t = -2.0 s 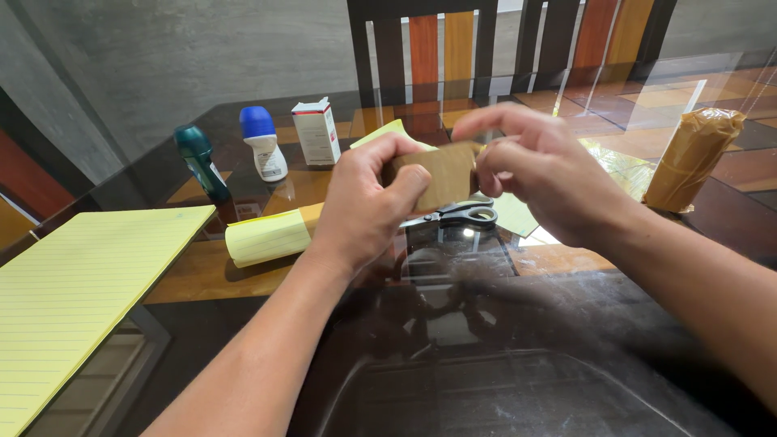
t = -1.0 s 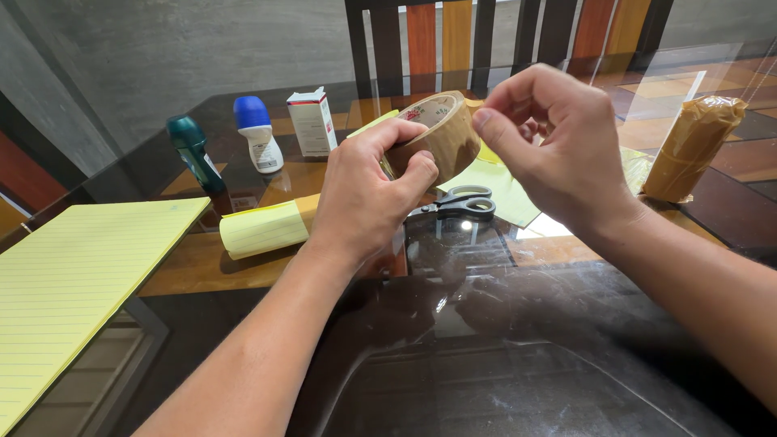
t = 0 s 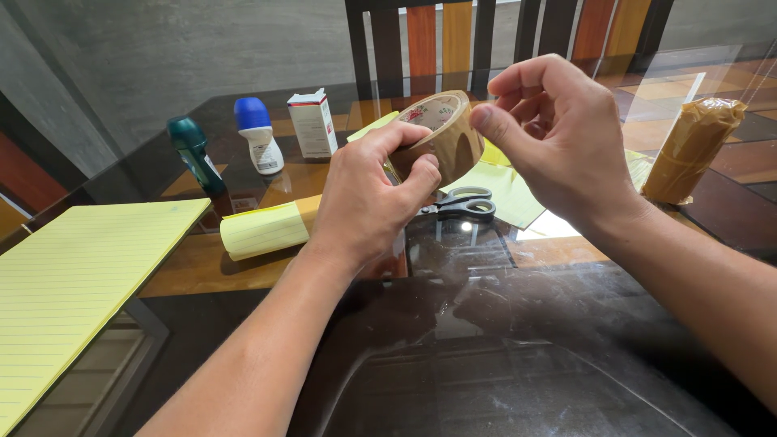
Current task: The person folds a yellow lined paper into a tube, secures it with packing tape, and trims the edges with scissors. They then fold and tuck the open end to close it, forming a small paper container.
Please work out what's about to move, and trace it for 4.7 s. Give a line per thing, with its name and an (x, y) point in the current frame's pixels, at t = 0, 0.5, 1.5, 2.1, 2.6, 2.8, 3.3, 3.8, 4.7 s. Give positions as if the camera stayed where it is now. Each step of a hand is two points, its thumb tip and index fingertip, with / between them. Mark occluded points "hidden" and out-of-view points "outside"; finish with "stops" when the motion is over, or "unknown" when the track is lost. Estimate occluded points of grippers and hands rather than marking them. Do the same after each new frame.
brown packing tape roll: (437, 138) (440, 154) (433, 160) (401, 170) (409, 185) (415, 186) (402, 176) (374, 148) (353, 142)
left hand: (433, 160)/(428, 140) (432, 168)/(434, 152) (422, 142)/(428, 153) (354, 130)/(360, 154) (386, 131)/(387, 167) (401, 137)/(392, 168) (375, 123)/(381, 160) (313, 98)/(330, 122) (291, 106)/(311, 140)
right hand: (479, 115)/(497, 95) (474, 119)/(472, 120) (496, 110)/(487, 131) (510, 107)/(505, 125) (503, 99)/(473, 135) (451, 156)/(456, 162) (466, 144)/(459, 163) (487, 133)/(474, 153) (577, 68)/(481, 153)

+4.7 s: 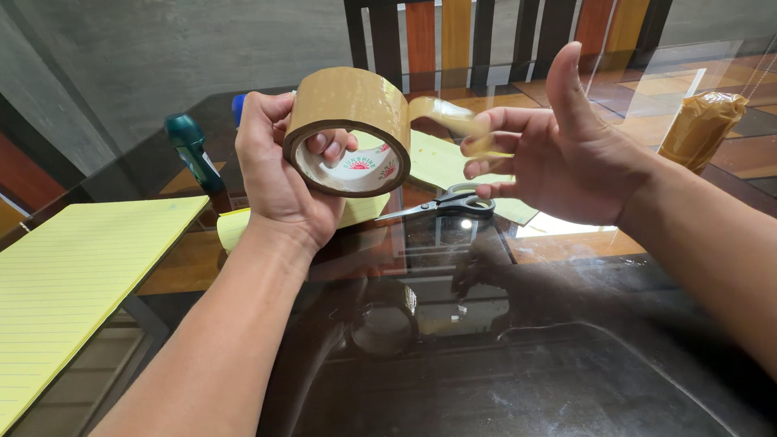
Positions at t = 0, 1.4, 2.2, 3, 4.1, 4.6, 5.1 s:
brown packing tape roll: (348, 131) (411, 190) (410, 187) (401, 168) (408, 160) (412, 161) (416, 162)
left hand: (285, 94)/(305, 129) (405, 125)/(430, 149) (391, 121)/(417, 143) (388, 113)/(383, 161) (405, 107)/(397, 155) (405, 107)/(395, 155) (415, 108)/(400, 156)
right hand: (577, 50)/(479, 141) (455, 144)/(443, 171) (465, 136)/(447, 161) (439, 169)/(446, 172) (443, 158)/(448, 164) (451, 158)/(451, 160) (454, 152)/(454, 162)

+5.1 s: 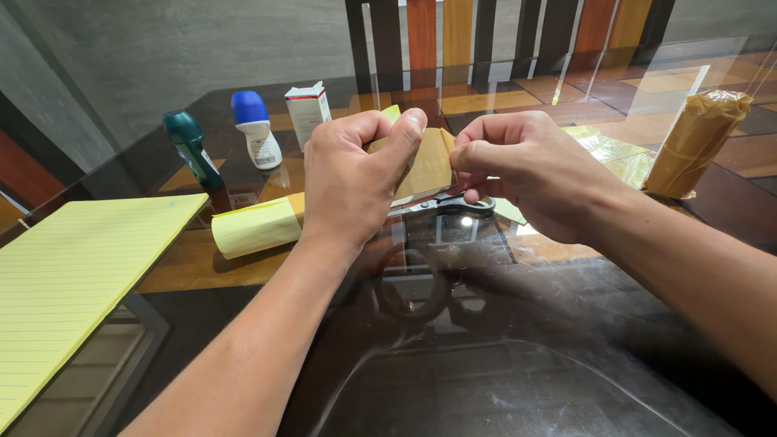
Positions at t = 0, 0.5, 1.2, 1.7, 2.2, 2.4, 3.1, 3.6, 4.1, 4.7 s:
brown packing tape roll: (419, 166) (418, 162) (422, 142) (461, 137) (461, 162) (463, 165) (470, 169) (475, 172) (481, 181) (481, 182)
left hand: (418, 113)/(403, 160) (401, 101)/(393, 158) (384, 96)/(420, 121) (454, 129)/(440, 158) (464, 150)/(450, 117) (469, 148)/(457, 123) (451, 140)/(448, 135) (456, 146)/(454, 142) (460, 152)/(451, 156) (459, 153)/(452, 153)
right hand: (456, 156)/(456, 166) (464, 144)/(462, 155) (476, 113)/(478, 115) (479, 125)/(453, 122) (508, 135)/(461, 139) (512, 141)/(465, 139) (501, 159)/(471, 156) (483, 172)/(467, 173) (480, 177)/(474, 181) (477, 177)/(471, 180)

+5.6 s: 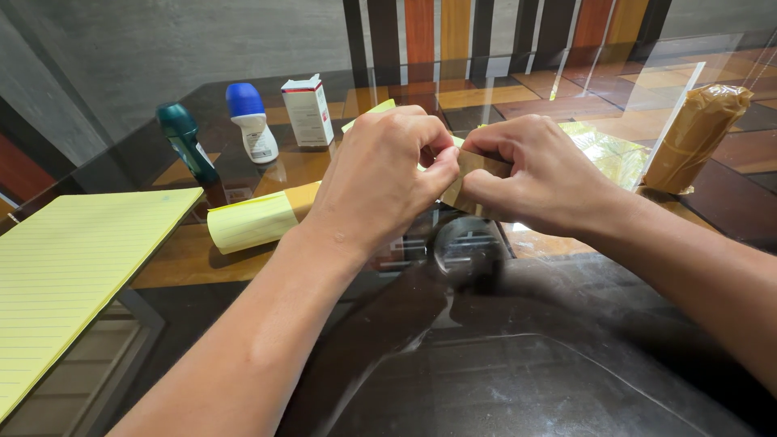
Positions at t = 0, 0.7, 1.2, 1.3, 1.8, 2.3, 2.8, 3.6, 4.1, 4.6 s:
left hand: (455, 155)/(440, 156) (455, 155)/(445, 154) (453, 145)/(446, 147) (453, 145)/(445, 146) (452, 141)/(442, 146) (452, 154)/(442, 153) (445, 151)/(432, 156) (444, 151)/(430, 156) (440, 146)/(436, 147) (445, 155)/(433, 163)
right hand: (470, 177)/(479, 183) (469, 183)/(479, 183) (471, 176)/(477, 180) (475, 174)/(480, 181) (471, 174)/(475, 182) (462, 182)/(490, 181) (459, 179)/(478, 185) (459, 176)/(459, 181) (462, 164)/(457, 173) (462, 176)/(471, 182)

